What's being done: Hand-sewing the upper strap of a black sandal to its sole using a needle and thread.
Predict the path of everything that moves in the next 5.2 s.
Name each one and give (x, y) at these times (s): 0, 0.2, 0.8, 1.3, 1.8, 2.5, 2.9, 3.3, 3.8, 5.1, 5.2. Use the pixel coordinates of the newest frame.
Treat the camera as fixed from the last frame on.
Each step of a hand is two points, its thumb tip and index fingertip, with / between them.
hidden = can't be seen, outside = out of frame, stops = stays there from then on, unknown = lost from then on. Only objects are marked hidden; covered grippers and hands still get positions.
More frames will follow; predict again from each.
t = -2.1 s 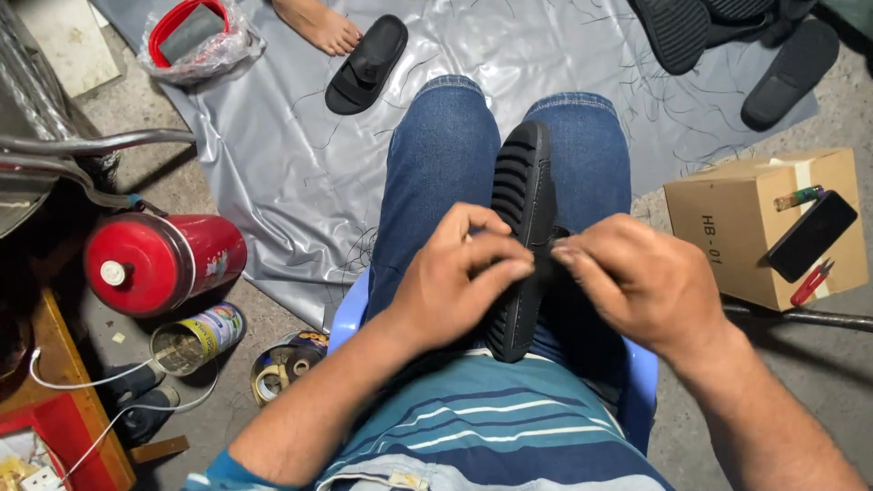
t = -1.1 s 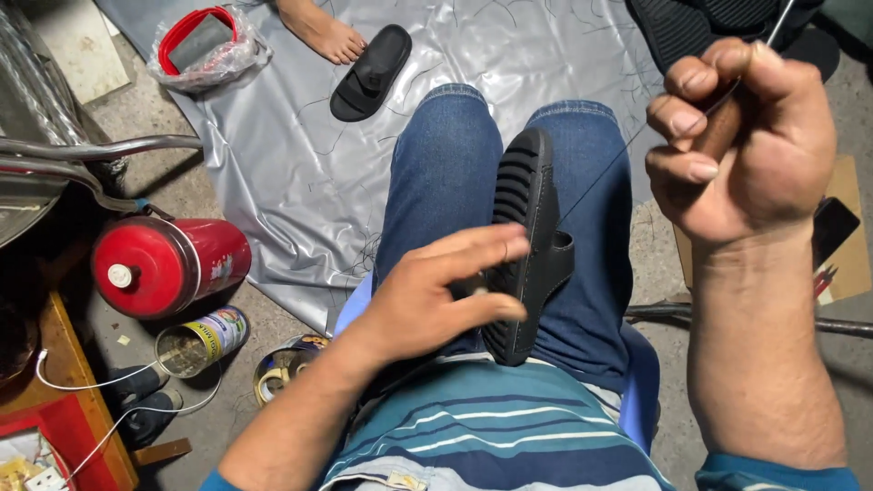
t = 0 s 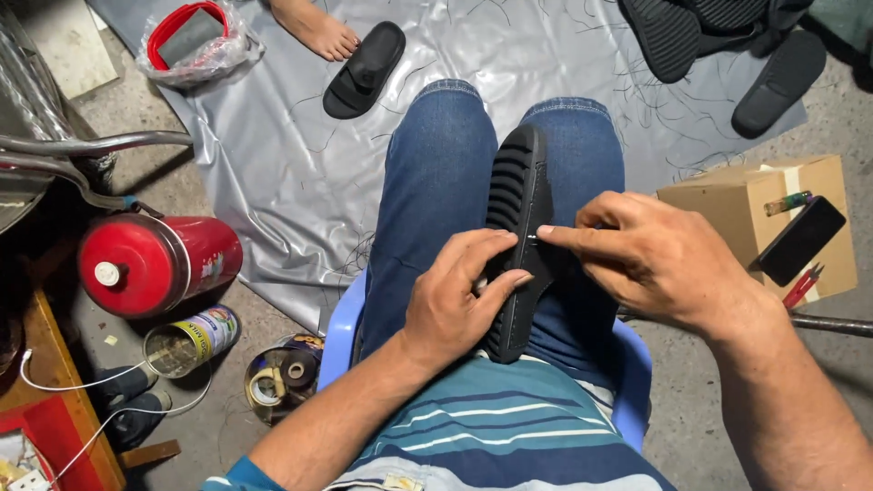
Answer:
wooden-handled sewing awl: (548, 237) (547, 238) (535, 234) (526, 230) (533, 235) (557, 238) (572, 240) (589, 242) (612, 269) (569, 221) (559, 231)
black sewing thread: hidden hidden hidden hidden hidden (590, 240) (583, 228) (557, 245) (542, 279) hidden hidden
left hand: (524, 276)/(511, 240) (524, 273)/(513, 239) (519, 272)/(518, 245) (524, 273)/(523, 244) (502, 283)/(517, 279) (502, 256)/(536, 213) (546, 250)/(551, 239) (530, 270)/(530, 262) (502, 289)/(512, 276) (482, 241)/(482, 212) (522, 275)/(514, 230)
right hand: (585, 260)/(543, 232) (589, 256)/(545, 230) (576, 270)/(544, 225) (549, 239)/(547, 228) (571, 264)/(547, 233) (663, 266)/(621, 209) (659, 261)/(601, 209) (576, 246)/(583, 248) (571, 278)/(578, 294) (621, 257)/(573, 212) (601, 255)/(560, 224)

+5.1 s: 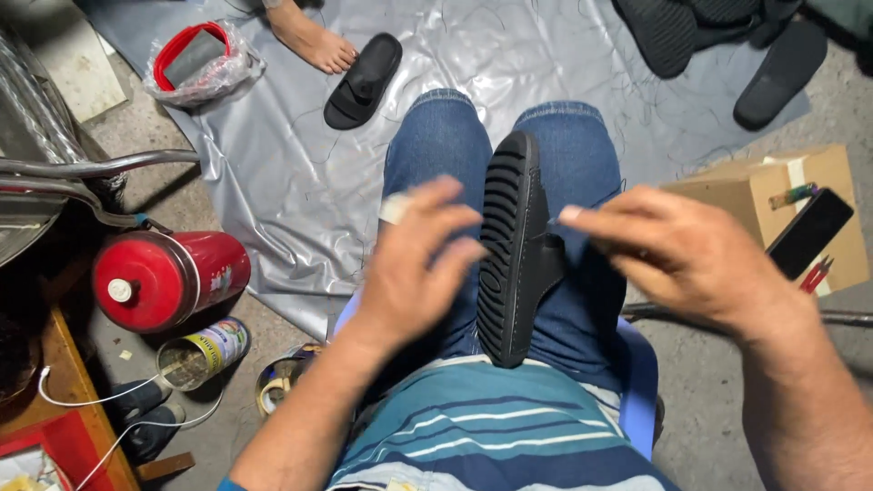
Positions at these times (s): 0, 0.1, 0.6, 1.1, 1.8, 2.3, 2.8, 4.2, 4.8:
wooden-handled sewing awl: (562, 222) (553, 233) (546, 231) hidden hidden hidden hidden (735, 181) (686, 96)
black sewing thread: hidden hidden hidden hidden hidden hidden (576, 216) (606, 201) (489, 228)
left hand: (476, 246)/(475, 218) (516, 278)/(507, 234) (519, 271)/(512, 236) (522, 273)/(520, 245) (464, 277)/(476, 274) (495, 261)/(548, 197) (543, 248)/(550, 212) (489, 255)/(497, 211) (496, 254)/(518, 220)
right hand: (615, 256)/(565, 214) (596, 255)/(553, 226) (593, 251)/(542, 224) (574, 249)/(544, 228) (572, 247)/(543, 223) (569, 245)/(548, 224) (661, 250)/(605, 199) (736, 171)/(708, 180) (685, 57)/(675, 66)

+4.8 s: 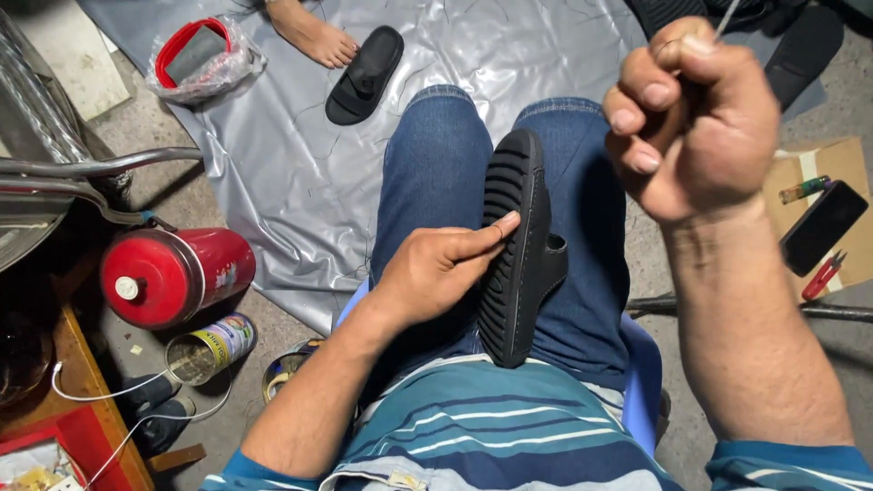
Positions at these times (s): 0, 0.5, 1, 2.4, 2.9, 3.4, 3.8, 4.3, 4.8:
wooden-handled sewing awl: (686, 95) (781, 189) (547, 223) (529, 221) (556, 221) (586, 222) (611, 223) (571, 232) (613, 211)
black sewing thread: (485, 230) (428, 243) hidden hidden hidden (589, 212) (553, 221) (549, 226) (579, 209)
left hand: (493, 255)/(515, 221) (311, 190)/(311, 193) (523, 267)/(513, 231) (458, 266)/(467, 264) (500, 249)/(522, 217) (556, 250)/(562, 206) (543, 227)/(549, 214) (524, 275)/(528, 265) (486, 251)/(494, 217)
right hand: (685, 54)/(674, 64) (732, 175)/(752, 158) (594, 247)/(543, 218) (566, 249)/(545, 220) (567, 249)/(541, 217) (673, 255)/(614, 193) (567, 228)/(562, 211) (564, 247)/(562, 203) (636, 204)/(625, 218)

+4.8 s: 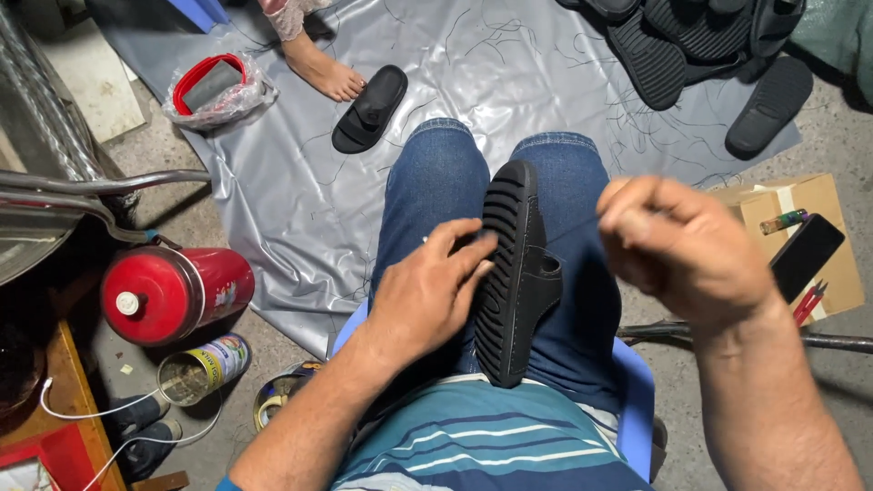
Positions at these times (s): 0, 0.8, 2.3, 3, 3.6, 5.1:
wooden-handled sewing awl: (603, 234) (675, 198) hidden (531, 233) (523, 232) (574, 255)
black sewing thread: (572, 229) hidden hidden hidden hidden (540, 246)
left hand: (486, 269)/(494, 238) (477, 265)/(502, 227) (523, 274)/(520, 248) (454, 269)/(459, 260) (502, 253)/(502, 219) (512, 267)/(521, 252)
right hand: (623, 225)/(614, 237) (680, 148)/(663, 167) (570, 257)/(541, 229) (562, 258)/(542, 230) (552, 257)/(535, 229) (557, 262)/(562, 253)

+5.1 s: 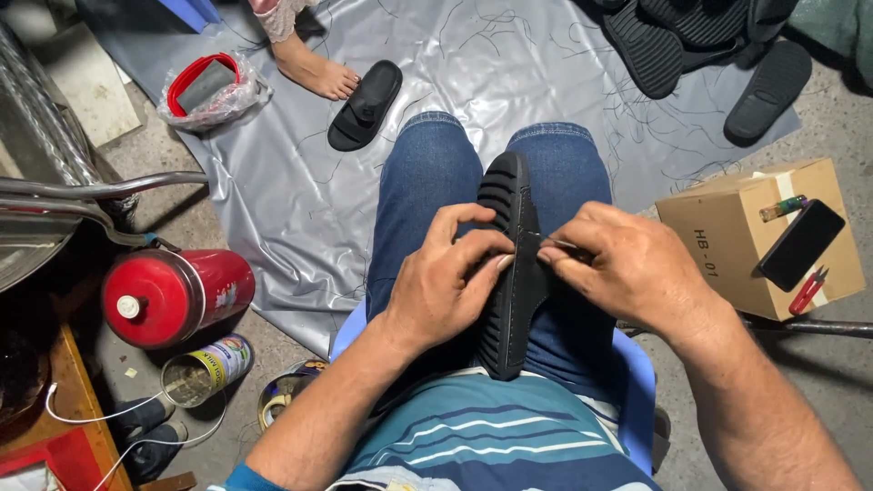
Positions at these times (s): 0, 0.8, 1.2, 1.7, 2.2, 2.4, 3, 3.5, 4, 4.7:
wooden-handled sewing awl: (566, 247) (638, 176) (590, 196) (536, 219) hidden hidden hidden hidden hidden (589, 217)
black sewing thread: (532, 239) (621, 149) (563, 224) hidden hidden hidden hidden hidden (580, 220) (539, 222)
left hand: (504, 260)/(512, 245) (479, 256)/(506, 217) (296, 178)/(327, 190) (515, 264)/(507, 226) (514, 263)/(513, 235) (514, 260)/(511, 231) (475, 256)/(479, 235) (491, 236)/(505, 223) (476, 248)/(530, 199) (515, 216)/(518, 216)
right hand: (549, 254)/(554, 245) (635, 139)/(630, 157) (685, 183)/(676, 150) (578, 237)/(532, 214) (570, 241)/(533, 217) (560, 240)/(529, 213) (548, 235)/(533, 209) (557, 242)/(531, 212) (652, 216)/(603, 176) (560, 221)/(566, 237)

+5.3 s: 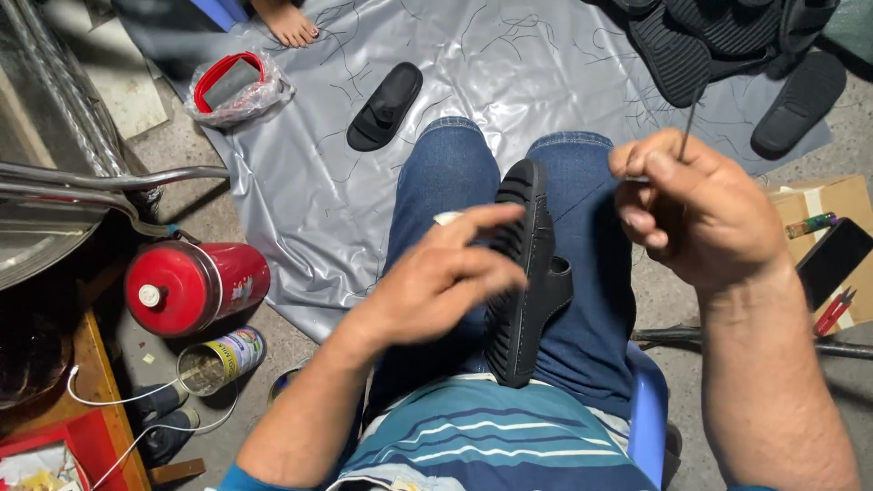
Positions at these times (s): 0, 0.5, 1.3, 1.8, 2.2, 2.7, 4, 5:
wooden-handled sewing awl: (674, 184) (628, 157) (556, 219) (548, 219) (542, 220) (560, 218) (675, 230) (689, 180)
left hand: (506, 280)/(523, 282) (485, 264)/(524, 220) (526, 262)/(516, 223) (529, 261)/(528, 232) (531, 261)/(531, 234) (478, 264)/(485, 259) (555, 225)/(561, 218) (507, 288)/(533, 306)
right hand: (650, 165)/(641, 174) (605, 124)/(603, 145) (603, 238)/(552, 213) (585, 248)/(553, 211) (570, 234)/(552, 211) (586, 243)/(571, 217) (623, 257)/(629, 146) (689, 120)/(673, 123)

